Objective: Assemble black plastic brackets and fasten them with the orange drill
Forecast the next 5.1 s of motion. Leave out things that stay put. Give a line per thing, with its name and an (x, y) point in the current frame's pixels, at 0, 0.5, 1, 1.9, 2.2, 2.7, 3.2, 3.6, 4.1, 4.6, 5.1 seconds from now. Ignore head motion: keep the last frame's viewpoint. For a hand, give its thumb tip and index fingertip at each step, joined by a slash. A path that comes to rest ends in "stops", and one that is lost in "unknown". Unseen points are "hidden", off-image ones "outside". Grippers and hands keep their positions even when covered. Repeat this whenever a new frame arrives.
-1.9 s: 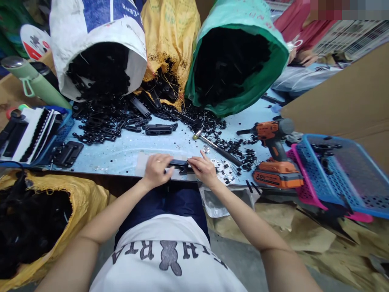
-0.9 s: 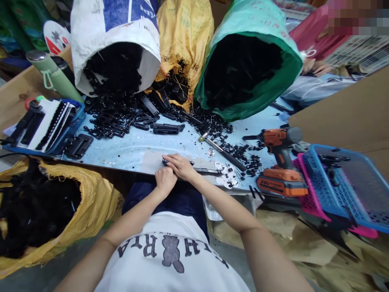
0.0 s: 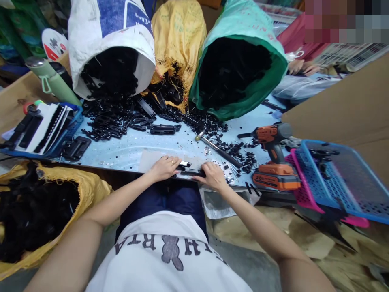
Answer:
black plastic folding bracket: (185, 169) (203, 218) (165, 139) stops
black plastic channel piece: hidden hidden (161, 103) (181, 159) (179, 158) (181, 161) (182, 155) (180, 154) (188, 150) (199, 175) (201, 180)
short black slotted link: hidden hidden hidden (162, 157) (164, 156) (171, 153) (172, 152) (173, 149) (175, 152) (179, 175) (182, 181)
left hand: (178, 171)/(180, 164) (180, 205)/(194, 203) (175, 145)/(174, 132) (160, 162)/(161, 157) (165, 159)/(166, 155) (171, 156)/(174, 150) (174, 154)/(178, 146) (173, 151)/(178, 143) (173, 150)/(177, 155) (173, 171)/(163, 182) (183, 183)/(179, 188)
right hand: (191, 177)/(197, 168) (209, 195)/(184, 192) (168, 109)/(169, 108) (192, 164)/(188, 160) (176, 160)/(174, 152) (181, 151)/(177, 145) (182, 158)/(178, 144) (177, 158)/(178, 142) (184, 154)/(182, 140) (199, 177)/(196, 168) (192, 188)/(197, 177)

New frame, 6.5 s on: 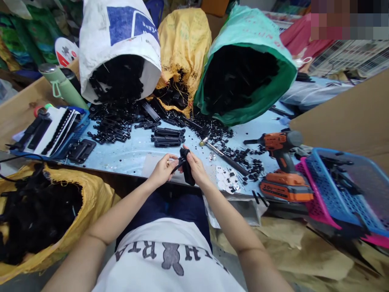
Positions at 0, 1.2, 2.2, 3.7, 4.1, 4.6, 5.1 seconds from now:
black plastic channel piece: (187, 166) (188, 160) (168, 167) (165, 169) (181, 167) stops
short black slotted link: (177, 165) (180, 157) hidden hidden (170, 174) stops
long black plastic arm: hidden hidden (197, 145) (190, 172) (201, 173) (204, 177) (204, 177)
left hand: (181, 163)/(178, 160) (180, 157)/(185, 149) (186, 162)/(181, 148) (187, 180)/(183, 167) (196, 147)/(200, 143) (195, 140)/(196, 138) (161, 159)/(161, 163)
right hand: (187, 154)/(181, 148) (185, 162)/(187, 145) (195, 142)/(197, 143) (194, 175)/(197, 170) (199, 176)/(201, 172) (230, 141)/(228, 138) (207, 160)/(204, 159)

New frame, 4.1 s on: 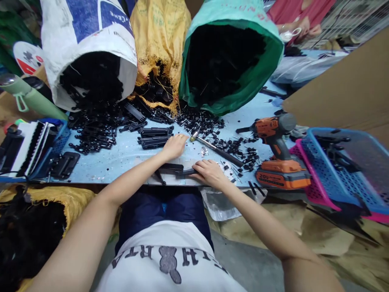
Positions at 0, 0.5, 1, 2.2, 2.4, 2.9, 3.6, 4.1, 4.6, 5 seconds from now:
black plastic channel piece: (171, 168) (171, 168) (168, 168) (167, 171) (166, 173) (165, 174) (167, 175) (171, 194) (183, 204) (155, 155)
long black plastic arm: (191, 172) (195, 176) (195, 176) (195, 176) (195, 176) (190, 175) (193, 176) (189, 195) (192, 204) hidden
left hand: (184, 146)/(188, 140) (182, 138)/(183, 135) (147, 164)/(149, 167) (158, 176)/(155, 181) (159, 178)/(155, 182) (177, 183)/(176, 170) (180, 181)/(178, 170) (170, 179)/(163, 183) (173, 210)/(181, 181) (161, 160)/(163, 148)
right hand: (190, 176)/(193, 170) (220, 134)/(218, 130) (195, 158)/(193, 158) (153, 171)/(147, 164) (153, 173)/(148, 166) (183, 181)/(179, 170) (182, 181)/(179, 169) (190, 202)/(197, 191) (179, 167)/(174, 161) (157, 121)/(157, 120)

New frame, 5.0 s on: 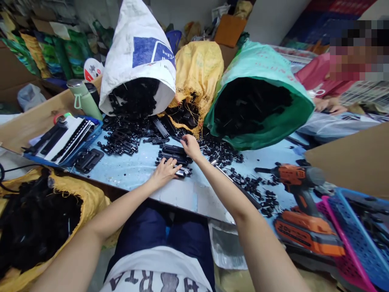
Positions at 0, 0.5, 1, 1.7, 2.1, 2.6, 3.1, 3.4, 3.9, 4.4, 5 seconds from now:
black plastic channel piece: hidden (171, 123) (202, 169) (201, 191) (193, 190) (197, 189) (195, 188) (202, 189) (220, 196) (214, 195) (214, 195)
short black slotted link: hidden hidden (156, 148) (183, 187) (184, 181) (186, 180) (188, 180) (191, 185) (156, 179) (217, 209) hidden
left hand: (178, 179)/(182, 167) (150, 128)/(147, 128) (158, 148)/(160, 146) (184, 190)/(187, 183) (186, 183)/(190, 174) (189, 186)/(192, 174) (188, 182)/(192, 174) (192, 190)/(191, 192) (167, 186)/(163, 192) (182, 195)/(182, 189) (156, 145)/(156, 141)
right hand: (182, 141)/(183, 140) (173, 124)/(174, 121) (199, 172)/(197, 170) (201, 197)/(200, 185) (194, 191)/(190, 179) (193, 190)/(192, 174) (192, 189)/(194, 173) (201, 188)/(199, 172) (210, 200)/(207, 185) (235, 214)/(228, 207) (272, 187)/(272, 178)

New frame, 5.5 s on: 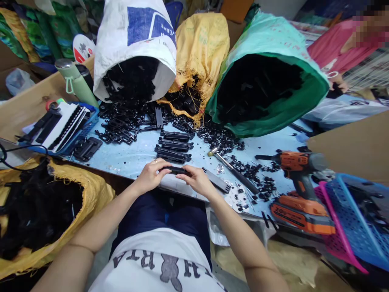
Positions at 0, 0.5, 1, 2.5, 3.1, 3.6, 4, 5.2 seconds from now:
black plastic channel piece: (216, 180) (216, 180) (209, 176) (192, 176) (192, 181) (187, 180) (186, 181) (179, 178)
short black slotted link: (174, 170) (175, 166) (179, 175) (175, 177) (177, 184) hidden hidden hidden
long black plastic arm: hidden hidden hidden hidden hidden (229, 176) (205, 198) (201, 185)
left hand: (171, 170)/(175, 166) (168, 153)/(166, 156) (181, 178)/(184, 173) (176, 179)/(180, 169) (183, 181)/(190, 173) (205, 174)/(206, 167) (204, 188)/(206, 175) (198, 191)/(198, 177)
right hand: (176, 175)/(179, 176) (174, 175)/(175, 174) (205, 176)/(206, 167) (229, 106)/(254, 98) unknown

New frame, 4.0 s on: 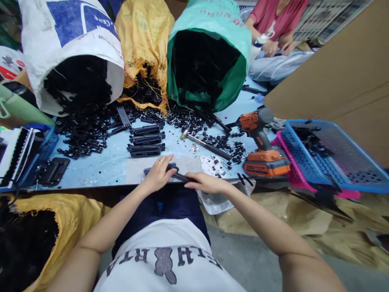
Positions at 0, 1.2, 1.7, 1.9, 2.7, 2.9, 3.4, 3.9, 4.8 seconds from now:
black plastic channel piece: (158, 170) (155, 170) (168, 167) stops
long black plastic arm: (185, 179) (180, 170) (191, 171) (193, 170) (193, 170) (193, 170) (191, 170) (191, 171) (191, 175)
left hand: (176, 171)/(177, 159) (175, 176)/(173, 163) (179, 123)/(182, 123) (183, 126)/(183, 126) (150, 163)/(150, 164) (152, 165)/(153, 164) (153, 169)/(156, 164) (152, 167)/(149, 163) (157, 174)/(155, 180)
right hand: (185, 187)/(183, 185) (183, 173)/(187, 168) (189, 170)/(192, 166) (204, 134)/(204, 133) (184, 157)/(181, 157) (182, 161)/(180, 162) (179, 164)/(178, 163) (183, 175)/(178, 163) (152, 170)/(147, 161)

